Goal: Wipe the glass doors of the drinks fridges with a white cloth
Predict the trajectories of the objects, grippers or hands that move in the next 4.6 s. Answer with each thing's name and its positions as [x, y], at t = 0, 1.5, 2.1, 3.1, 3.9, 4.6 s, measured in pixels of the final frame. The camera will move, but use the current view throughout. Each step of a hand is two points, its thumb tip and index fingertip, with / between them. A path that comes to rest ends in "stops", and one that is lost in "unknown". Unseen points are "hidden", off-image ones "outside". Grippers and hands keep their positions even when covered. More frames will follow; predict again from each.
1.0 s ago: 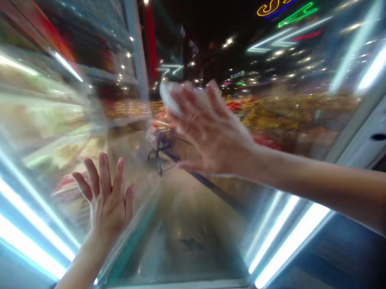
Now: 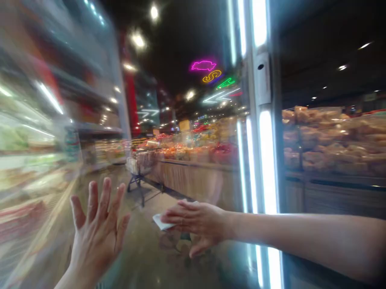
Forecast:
white cloth: [163, 221] [64, 163] outside [192, 182] [244, 172] [119, 243]
left hand: [124, 213]/[122, 188] [58, 182]/[37, 155] [11, 200]/outside [163, 231]/[159, 209] [184, 228]/[188, 206] [99, 275]/[91, 253]
right hand: [183, 243]/[157, 211] [91, 185]/[57, 148] [24, 170]/[3, 115] [177, 218]/[188, 192] [225, 200]/[245, 177] [114, 282]/[110, 250]

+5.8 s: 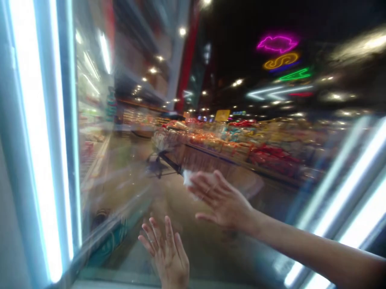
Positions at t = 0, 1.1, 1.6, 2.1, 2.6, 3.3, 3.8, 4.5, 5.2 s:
white cloth: [189, 178] [305, 239] [329, 213] [216, 224] [205, 230] [156, 192] [166, 240] [283, 228] [329, 240]
left hand: [174, 235]/[167, 218] [228, 246]/[240, 231] [234, 245]/[246, 230] [205, 235]/[213, 222] [188, 229]/[190, 216] [154, 235]/[149, 222] [151, 235]/[146, 222] [205, 245]/[215, 230] [211, 242]/[223, 227]
right hand: [194, 218]/[186, 192] [276, 246]/[302, 232] [294, 232]/[331, 224] [218, 244]/[221, 220] [219, 253]/[202, 228] [166, 236]/[159, 200] [182, 262]/[164, 239] [254, 239]/[286, 228] [276, 238]/[319, 235]

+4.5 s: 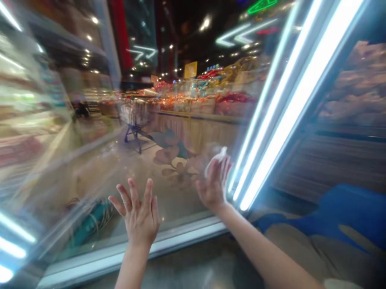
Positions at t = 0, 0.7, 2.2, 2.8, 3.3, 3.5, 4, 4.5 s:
white cloth: [217, 161] [253, 159] [177, 176] [257, 113] [229, 100] [207, 105] [249, 72] [281, 53]
left hand: [154, 199]/[151, 183] [163, 195]/[163, 178] [143, 200]/[135, 185] [154, 140]/[155, 109] [161, 139]/[164, 110] [164, 139]/[167, 111] [169, 136]/[175, 105] [174, 137]/[178, 104]
right hand: [197, 179]/[217, 160] [217, 172]/[246, 157] [170, 196]/[187, 167] [210, 135]/[247, 110] [200, 136]/[226, 103] [195, 139]/[205, 107] [215, 120]/[239, 76] [229, 105]/[273, 58]

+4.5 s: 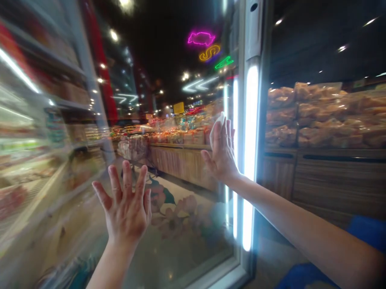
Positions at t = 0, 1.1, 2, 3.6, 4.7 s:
white cloth: [219, 125] [107, 188] [89, 170] [2, 77] [5, 129]
left hand: [149, 191]/[144, 168] [78, 171]/[63, 139] [88, 174]/[67, 143] [18, 189]/outside [20, 189]/outside
right hand: [194, 159]/[214, 129] [135, 216]/[103, 187] [113, 214]/[79, 168] [37, 153]/[10, 95] [61, 229]/[16, 186]

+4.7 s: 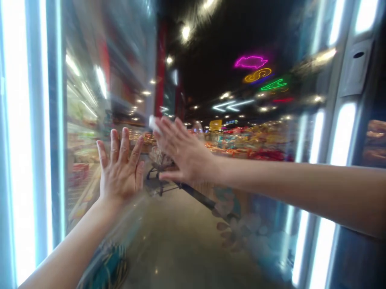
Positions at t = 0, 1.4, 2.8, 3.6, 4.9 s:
white cloth: [154, 124] [134, 134] [332, 60] outside outside
left hand: [142, 163]/[142, 137] [115, 147]/[116, 117] [256, 115]/[274, 85] outside outside
right hand: [165, 199]/[148, 160] [150, 164]/[133, 122] [284, 107]/[313, 70] [269, 19]/outside outside

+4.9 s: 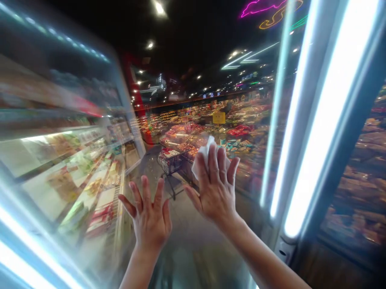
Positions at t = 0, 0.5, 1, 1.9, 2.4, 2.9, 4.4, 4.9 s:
white cloth: [206, 154] [154, 160] [123, 183] [152, 180] [222, 199] [253, 187] [74, 176] [54, 173]
left hand: [165, 201]/[161, 183] [122, 205]/[107, 189] [109, 207]/[92, 192] [132, 214]/[118, 197] [178, 209]/[173, 193] [190, 204]/[190, 187] [70, 216]/[40, 204] [50, 190]/[15, 172]
right hand: [186, 191]/[202, 164] [138, 196]/[145, 171] [112, 206]/[113, 186] [146, 203]/[142, 185] [202, 211]/[220, 187] [231, 196]/[256, 174] [82, 198]/[60, 177] [70, 193]/[38, 166]

